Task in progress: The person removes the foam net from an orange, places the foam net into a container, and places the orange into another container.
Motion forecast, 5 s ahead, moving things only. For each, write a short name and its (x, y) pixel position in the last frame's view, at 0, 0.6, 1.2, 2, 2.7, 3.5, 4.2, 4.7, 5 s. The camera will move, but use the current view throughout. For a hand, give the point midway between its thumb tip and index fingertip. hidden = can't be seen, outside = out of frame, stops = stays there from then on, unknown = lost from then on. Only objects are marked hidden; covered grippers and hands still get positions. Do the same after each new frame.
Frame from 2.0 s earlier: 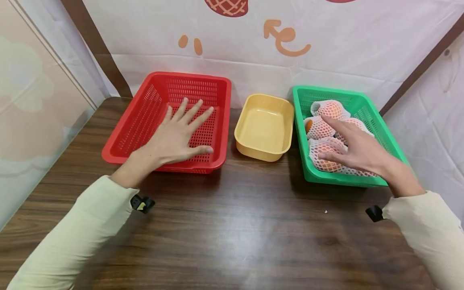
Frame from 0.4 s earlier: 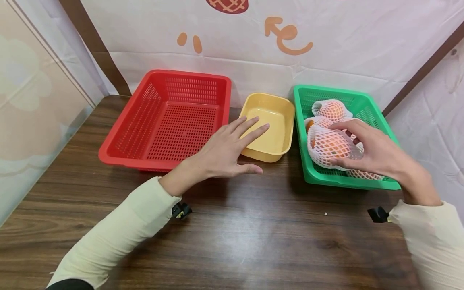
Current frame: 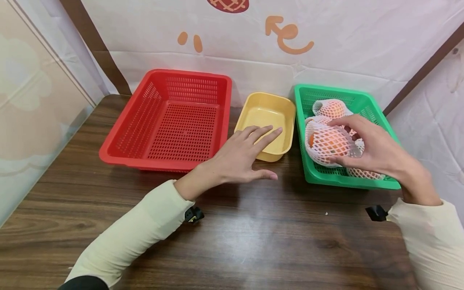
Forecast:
orange: (329, 143) (306, 146) (276, 163) (261, 188) (258, 185) (252, 186) (257, 191) stops
white foam net: (328, 143) (306, 146) (276, 163) (261, 188) (259, 183) (252, 184) (257, 188) stops
left hand: (270, 154) (271, 150) (262, 161) (254, 184) (245, 184) (247, 174) (247, 182) stops
right hand: (321, 143) (299, 147) (268, 163) (250, 178) (265, 163) (250, 174) (251, 173) (252, 178) (255, 179)

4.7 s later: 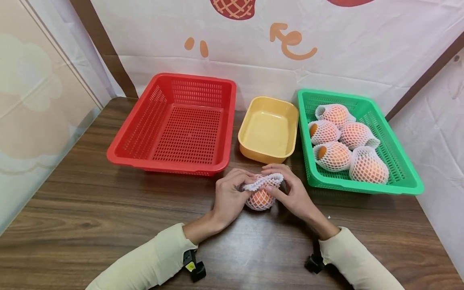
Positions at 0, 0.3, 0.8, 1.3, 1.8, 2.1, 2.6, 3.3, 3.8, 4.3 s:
left hand: (249, 183) (249, 181) (252, 179) (247, 178) (251, 176) (247, 178) (241, 180) (245, 177) (243, 175) (252, 176)
right hand: (256, 180) (258, 181) (259, 175) (254, 181) (260, 175) (261, 174) (260, 176) (265, 174) (258, 177) (262, 173)

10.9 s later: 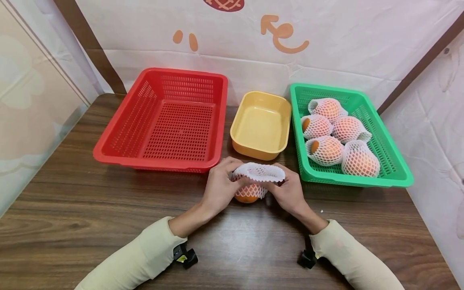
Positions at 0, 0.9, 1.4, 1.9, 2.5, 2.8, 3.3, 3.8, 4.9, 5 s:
orange: (249, 190) (249, 190) (249, 190) (250, 189) (249, 186) (247, 185) (247, 187) (240, 179) (182, 79) (180, 73)
white foam net: (256, 179) (257, 177) (256, 176) (259, 173) (266, 160) (270, 157) (285, 136) (281, 115) (261, 104) (259, 104)
left hand: (242, 174) (244, 176) (240, 177) (245, 176) (244, 182) (243, 180) (240, 185) (231, 177) (170, 74) (169, 69)
right hand: (251, 177) (252, 175) (252, 176) (252, 174) (258, 166) (262, 163) (276, 142) (274, 122) (253, 109) (250, 109)

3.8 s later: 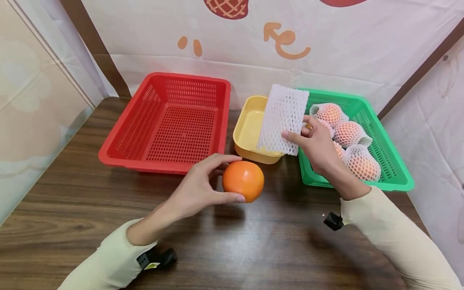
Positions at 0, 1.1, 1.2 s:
orange: (243, 181) (187, 83) (185, 78)
white foam net: (283, 119) (263, 108) (261, 108)
left hand: (234, 179) (175, 79) (174, 73)
right hand: (276, 125) (256, 113) (253, 113)

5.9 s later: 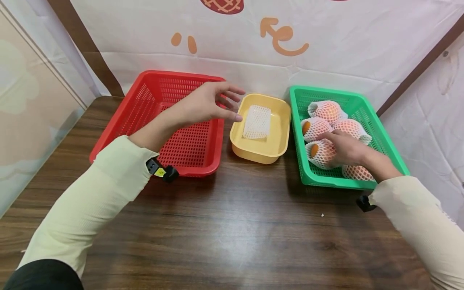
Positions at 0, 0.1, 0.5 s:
orange: (323, 153) (323, 153) (323, 140)
white foam net: (323, 154) (323, 154) (323, 142)
left hand: (234, 107) (235, 112) (238, 117)
right hand: (310, 152) (310, 152) (314, 138)

